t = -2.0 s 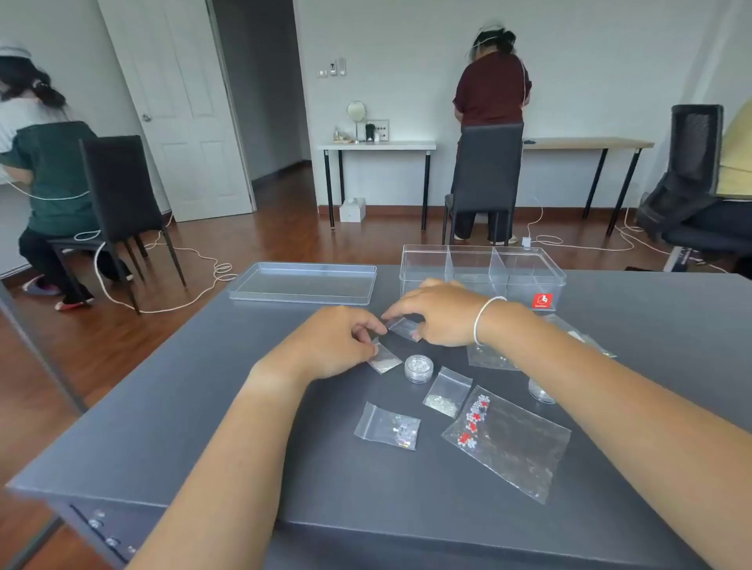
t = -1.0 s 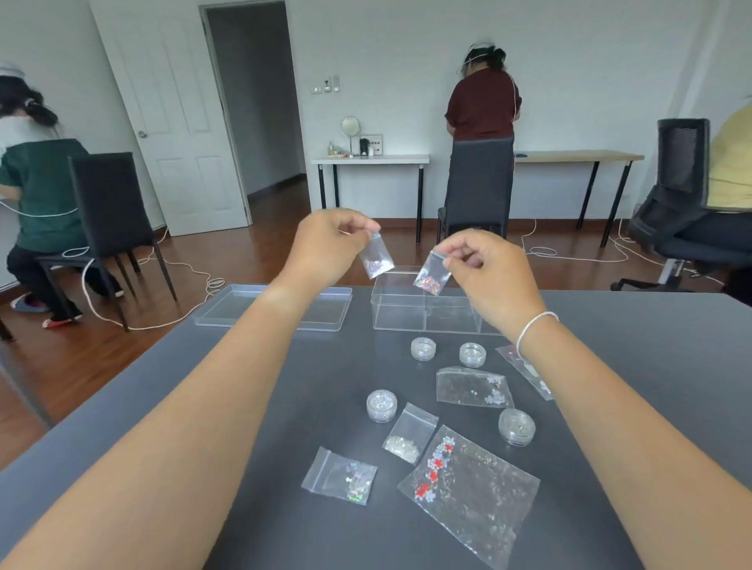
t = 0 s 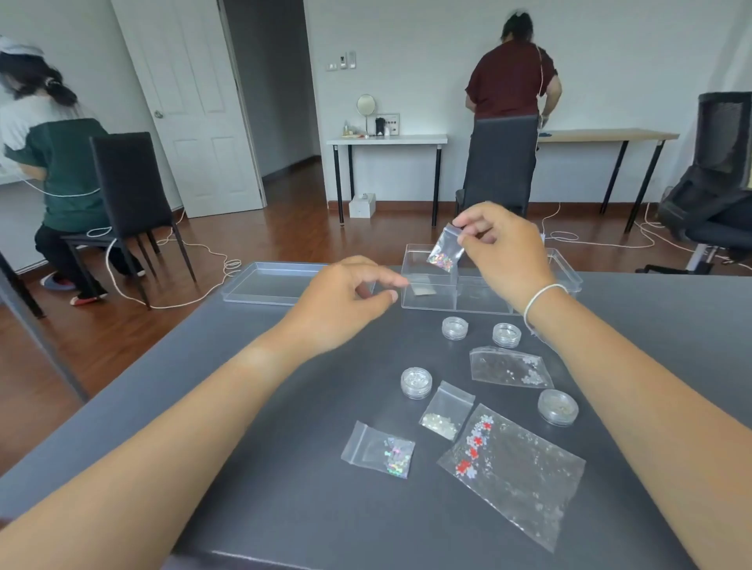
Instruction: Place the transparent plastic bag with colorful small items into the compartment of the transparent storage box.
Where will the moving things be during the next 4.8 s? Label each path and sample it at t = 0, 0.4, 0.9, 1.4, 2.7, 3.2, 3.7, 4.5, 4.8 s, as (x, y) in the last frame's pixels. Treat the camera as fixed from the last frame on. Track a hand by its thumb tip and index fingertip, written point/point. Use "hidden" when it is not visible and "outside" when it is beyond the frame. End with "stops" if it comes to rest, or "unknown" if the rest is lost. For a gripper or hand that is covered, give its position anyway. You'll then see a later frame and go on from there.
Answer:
small zip bag of pink and colorful pieces: (447, 249) (428, 255) (426, 291) (426, 291) (426, 291) (426, 291) hidden hidden hidden
small zip bag of iridescent sequins: (378, 450) (378, 450) (384, 452) (387, 437) (424, 267) (433, 279) (426, 294) stops
small zip bag of white pieces: (447, 411) (447, 411) (447, 411) (446, 411) (473, 298) (482, 277) (474, 276) (438, 251) (432, 271)
left hand: (395, 293)/(414, 286) (384, 402)/(400, 375) (382, 461)/(403, 422) (385, 448)/(406, 415) (401, 257)/(408, 249) (423, 259)/(432, 261) (416, 258)/(427, 257) (435, 395)/(449, 367) (428, 412)/(447, 380)
right hand: (464, 236)/(451, 228) (448, 237)/(432, 234) (443, 251)/(425, 256) (434, 410)/(435, 384) (481, 281)/(477, 281) (500, 257)/(490, 256) (496, 255)/(484, 255) (459, 227)/(438, 231) (448, 247)/(428, 255)

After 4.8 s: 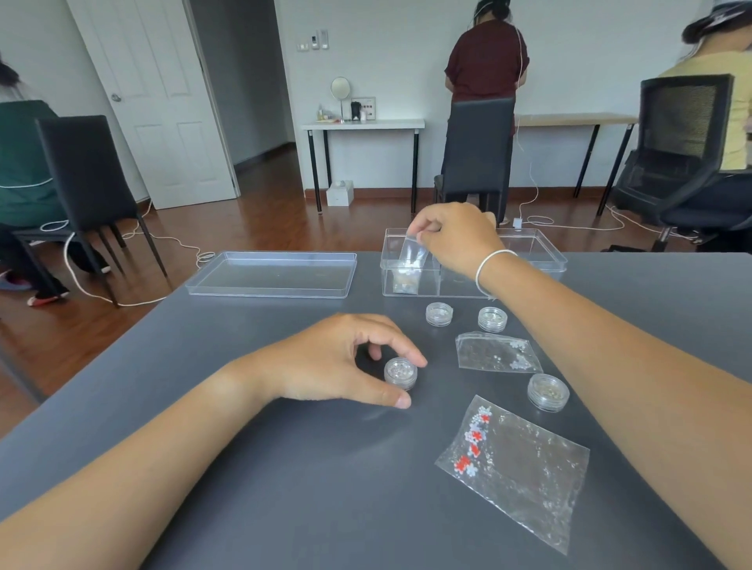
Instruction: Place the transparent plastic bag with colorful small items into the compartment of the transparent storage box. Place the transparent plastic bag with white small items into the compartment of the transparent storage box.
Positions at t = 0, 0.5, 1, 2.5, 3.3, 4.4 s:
small zip bag of white pieces: (412, 255) (409, 280) stops
small round clear jar of white pieces: (401, 374) (399, 372) (388, 345) hidden (449, 263) (453, 263)
small round clear jar of white pieces: (438, 314) (438, 314) (439, 313) (519, 232) (515, 239) (469, 253)
left hand: (412, 405)/(432, 370) (410, 396)/(428, 369) (397, 362)/(414, 337) (463, 258)/(462, 252) (453, 259)/(457, 252) (505, 331)/(505, 319)
right hand: (428, 229)/(408, 239) (433, 231)/(409, 243) (429, 313)/(423, 298) (515, 226)/(519, 230) (512, 233)/(516, 239) (465, 250)/(469, 253)

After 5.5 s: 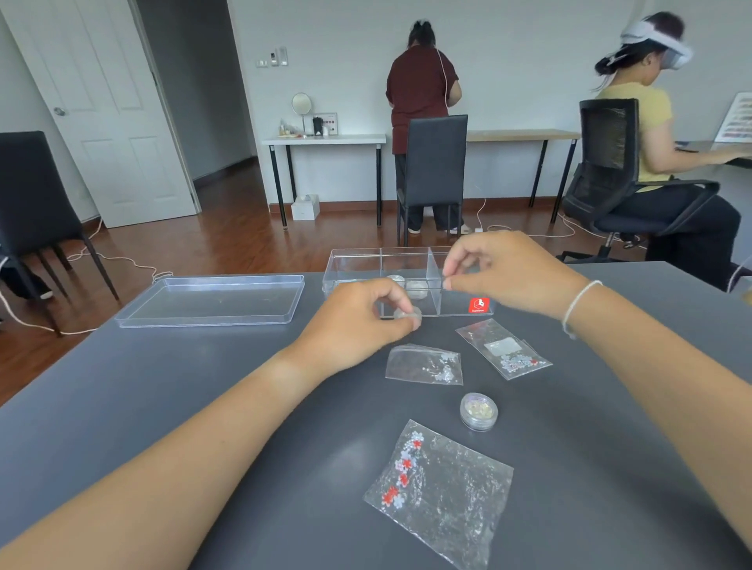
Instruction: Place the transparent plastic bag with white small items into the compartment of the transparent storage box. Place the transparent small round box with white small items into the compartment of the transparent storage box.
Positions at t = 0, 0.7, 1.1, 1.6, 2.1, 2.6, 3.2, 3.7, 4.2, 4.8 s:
small round clear jar of white pieces: (408, 317) (392, 271) (394, 265) (393, 269) (395, 288) (393, 298) stops
small round clear jar of cream pieces: (478, 411) (476, 408) (470, 398) (468, 346) (479, 314) (478, 307) (423, 257) (416, 282) (415, 291) (419, 302)
left hand: (423, 318)/(410, 317) (406, 271)/(401, 266) (409, 263)/(405, 260) (402, 269)/(406, 267) (406, 292)/(405, 286) (417, 279)/(415, 275) (422, 355)/(428, 330) (416, 361)/(423, 330) (415, 367)/(425, 338) (417, 368)/(424, 341)
right hand: (437, 282)/(442, 280) (459, 439)/(445, 409) (455, 425)/(444, 398) (448, 367)/(446, 344) (462, 328)/(466, 308) (461, 322)/(463, 302) (413, 267)/(419, 253) (406, 281)/(417, 276) (403, 291)/(421, 285) (413, 278)/(421, 276)

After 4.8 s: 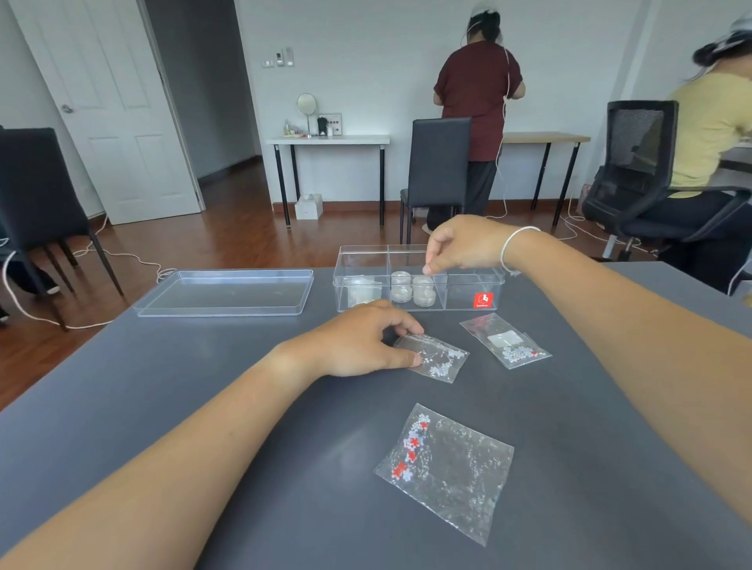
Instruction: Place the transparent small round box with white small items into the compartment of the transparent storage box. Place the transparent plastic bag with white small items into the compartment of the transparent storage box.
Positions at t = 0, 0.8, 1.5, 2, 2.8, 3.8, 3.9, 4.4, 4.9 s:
clear bag of white flower pieces: (434, 357) (427, 351) (443, 290) (470, 232) (462, 296) (462, 296) (462, 296) hidden hidden
clear bag of flower pieces with white label: (505, 340) (507, 343) (522, 322) (539, 275) (530, 266) (466, 254) (465, 258) (467, 290) (467, 290)
large clear bag of red and white flowers: (447, 470) (447, 470) (447, 470) (447, 470) (447, 470) (445, 463) (444, 463) (442, 457) (439, 449)
left hand: (423, 357)/(430, 332) (416, 342)/(414, 324) (412, 259)/(439, 247) (453, 202)/(469, 195) (455, 243)/(471, 236) (455, 447)/(465, 419) (453, 446)/(466, 414) (450, 438)/(465, 417) (444, 430)/(464, 409)
right hand: (420, 273)/(427, 271) (480, 343)/(473, 310) (509, 306)/(490, 287) (541, 263)/(536, 243) (542, 258)/(535, 234) (479, 251)/(474, 237) (478, 254)/(475, 242) (490, 255)/(478, 243) (510, 259)/(499, 258)

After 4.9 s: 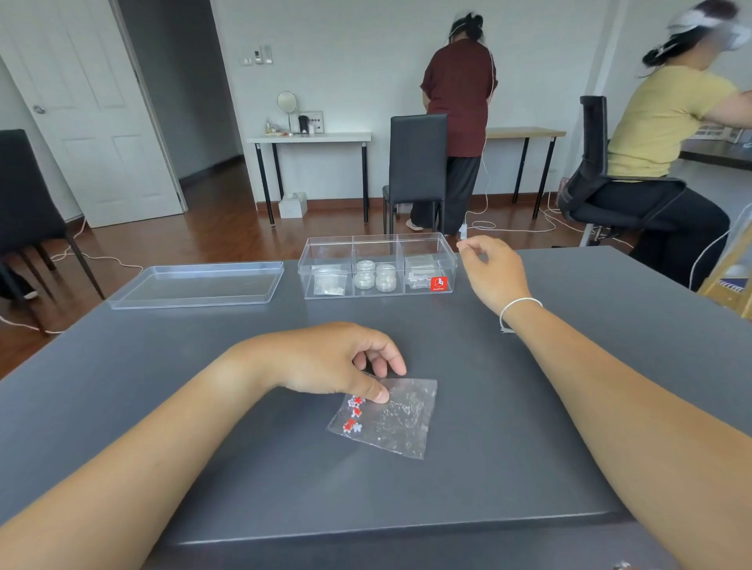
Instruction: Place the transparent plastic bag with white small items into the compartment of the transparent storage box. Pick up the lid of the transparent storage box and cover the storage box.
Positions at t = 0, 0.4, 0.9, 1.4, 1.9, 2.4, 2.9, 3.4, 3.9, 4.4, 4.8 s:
large clear bag of red and white flowers: (385, 416) (386, 412) (398, 372) (426, 231) (427, 246) (427, 259) (421, 258) stops
clear rectangular storage box lid: (197, 284) (197, 284) (197, 284) (197, 284) (197, 284) (197, 284) (197, 284) (197, 284) (197, 284) (177, 291) (153, 274)
left hand: (393, 400)/(410, 381) (393, 396)/(405, 389) (395, 354)/(398, 349) (412, 208)/(423, 200) (408, 217)/(427, 223) (415, 237)/(425, 239) (379, 223)/(389, 220) (193, 276)/(208, 267) (130, 310)/(140, 286) (127, 318)/(141, 306) (87, 291)/(96, 270)
right hand: (465, 244)/(456, 244) (478, 269)/(468, 271) (475, 293)/(473, 284) (472, 291)/(472, 283) (472, 290)/(472, 285) (472, 288)/(472, 285) (469, 291)/(470, 286) (345, 323)/(346, 310) (225, 320)/(227, 293) (254, 301)/(236, 303) (253, 269)/(230, 272)

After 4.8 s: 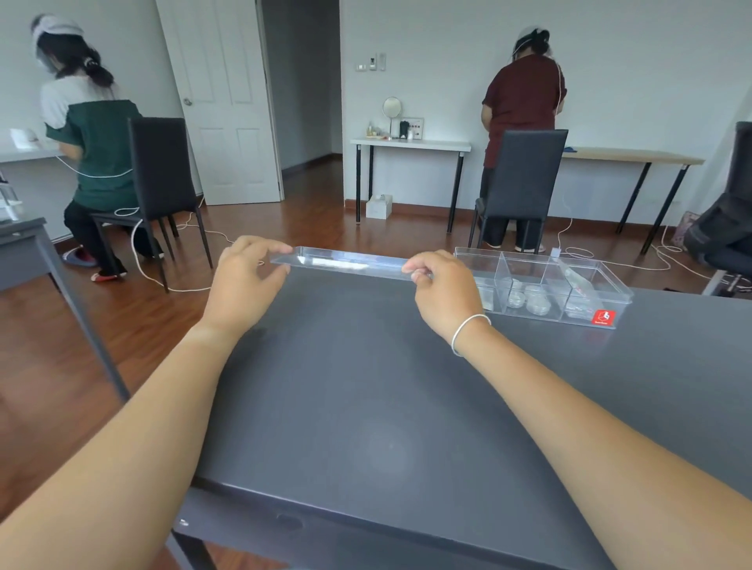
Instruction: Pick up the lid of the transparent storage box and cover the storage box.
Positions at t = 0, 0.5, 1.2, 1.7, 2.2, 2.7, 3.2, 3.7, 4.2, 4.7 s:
clear rectangular storage box lid: (347, 263) (363, 242) (489, 211) (578, 227) (553, 247) (550, 262) (546, 263) (544, 263) stops
left hand: (283, 268)/(291, 251) (297, 248)/(297, 230) (386, 211)/(392, 187) (469, 231)/(470, 210) (491, 270)/(460, 225) (490, 274)/(460, 239) (489, 273)/(459, 243) (488, 270)/(457, 244) (486, 277)/(454, 250) (484, 284)/(457, 252)
right hand: (424, 272)/(401, 272) (453, 239)/(433, 238) (579, 238)/(587, 200) (679, 234)/(703, 231) (628, 269)/(640, 247) (627, 276)/(634, 258) (622, 279)/(630, 263) (621, 280)/(627, 262) (620, 282)/(624, 266) (616, 288)/(621, 269)

